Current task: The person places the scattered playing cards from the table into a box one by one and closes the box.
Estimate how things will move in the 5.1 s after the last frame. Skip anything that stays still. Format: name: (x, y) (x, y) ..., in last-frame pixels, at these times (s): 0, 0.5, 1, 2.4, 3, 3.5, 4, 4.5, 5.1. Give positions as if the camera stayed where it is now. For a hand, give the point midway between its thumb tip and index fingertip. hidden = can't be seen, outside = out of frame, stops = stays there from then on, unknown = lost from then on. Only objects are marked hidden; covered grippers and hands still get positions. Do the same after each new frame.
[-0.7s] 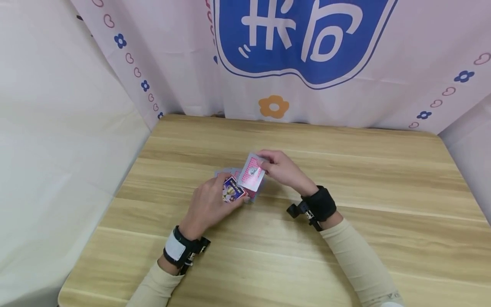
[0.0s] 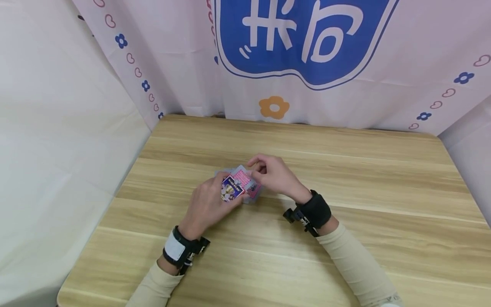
pink-backed playing card: (253, 189) (253, 188) (252, 186) (249, 175) (242, 180) (240, 183) hidden hidden hidden
right hand: (241, 172) (235, 182) (247, 181) (240, 176) (244, 171) (239, 180) (237, 183) (245, 184) (243, 175)

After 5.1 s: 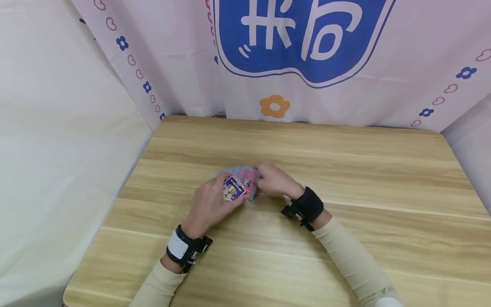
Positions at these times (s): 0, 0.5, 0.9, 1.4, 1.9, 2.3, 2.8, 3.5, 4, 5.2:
purple playing card box: (233, 189) (233, 189) (232, 189) (232, 189) (234, 190) (230, 187) (220, 183) (217, 182) (222, 184) (230, 190)
pink-backed playing card: (249, 182) (249, 167) (250, 170) (246, 168) (246, 170) (236, 177) hidden hidden hidden hidden
pink-backed playing card: hidden hidden hidden hidden hidden hidden (241, 183) (247, 187) (249, 177) (241, 180)
left hand: (233, 187) (233, 186) (232, 186) (232, 184) (233, 185) (229, 184) (221, 180) (217, 178) (221, 181) (231, 187)
right hand: (244, 174) (246, 158) (245, 160) (243, 162) (242, 164) (233, 184) (234, 175) (238, 177) (242, 167) (240, 170)

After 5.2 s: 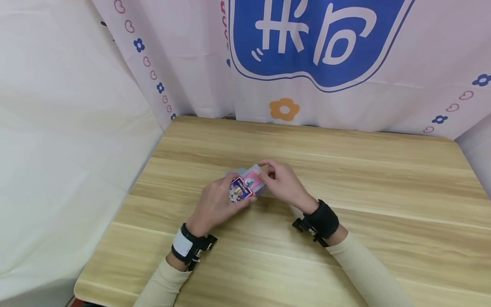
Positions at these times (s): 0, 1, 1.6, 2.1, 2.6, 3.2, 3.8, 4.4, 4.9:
purple playing card box: (239, 190) (237, 190) (236, 189) (239, 192) (243, 194) (241, 192) (241, 192) (229, 185) (234, 188)
pink-backed playing card: hidden hidden (263, 183) (268, 176) (261, 178) (249, 183) (248, 186) hidden hidden
left hand: (240, 188) (237, 187) (236, 186) (240, 189) (245, 191) (241, 188) (242, 190) (230, 183) (235, 186)
right hand: (249, 171) (249, 181) (266, 188) (264, 173) (256, 177) (251, 177) (244, 187) (258, 179) (263, 186)

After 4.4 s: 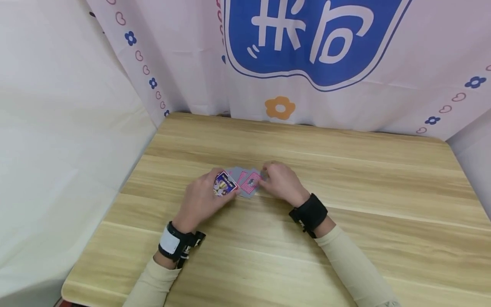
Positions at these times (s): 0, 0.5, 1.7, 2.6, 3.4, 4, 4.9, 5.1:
purple playing card box: (223, 184) (229, 188) (235, 192) (236, 192) (209, 178) (207, 178) (228, 191) (229, 191)
pink-backed playing card: hidden hidden hidden hidden (237, 186) (255, 178) (272, 187) (271, 187)
pink-backed playing card: hidden hidden hidden hidden hidden (241, 180) (251, 180) (251, 180)
left hand: (225, 183) (230, 185) (236, 188) (237, 190) (209, 176) (206, 173) (230, 187) (231, 188)
right hand: (252, 178) (258, 185) (244, 181) (241, 183) (219, 172) (224, 194) (270, 189) (271, 189)

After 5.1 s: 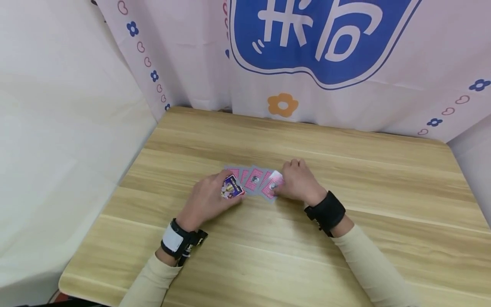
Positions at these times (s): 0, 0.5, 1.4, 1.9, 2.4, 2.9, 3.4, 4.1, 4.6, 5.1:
pink-backed playing card: (272, 185) (266, 176) (247, 180) (244, 182) hidden hidden hidden hidden hidden hidden
pink-backed playing card: (265, 182) (265, 182) (265, 182) (265, 182) (265, 182) (265, 182) (268, 183) (264, 177) (252, 178) (246, 183)
right hand: (272, 187) (265, 167) (248, 178) (246, 185) (243, 192) (265, 177) (264, 182) (260, 169) (247, 177) (248, 177)

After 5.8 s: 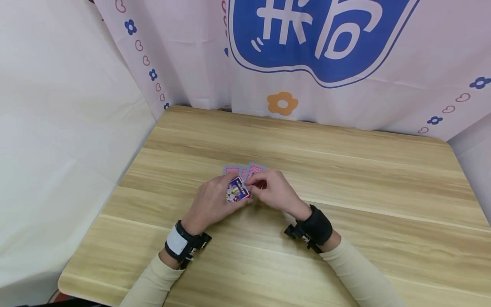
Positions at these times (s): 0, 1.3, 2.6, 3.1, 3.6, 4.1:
pink-backed playing card: (255, 174) (256, 180) (251, 179) (248, 180) (242, 181) hidden
right hand: (242, 188) (255, 177) (243, 177) (249, 173) (241, 181) (235, 183)

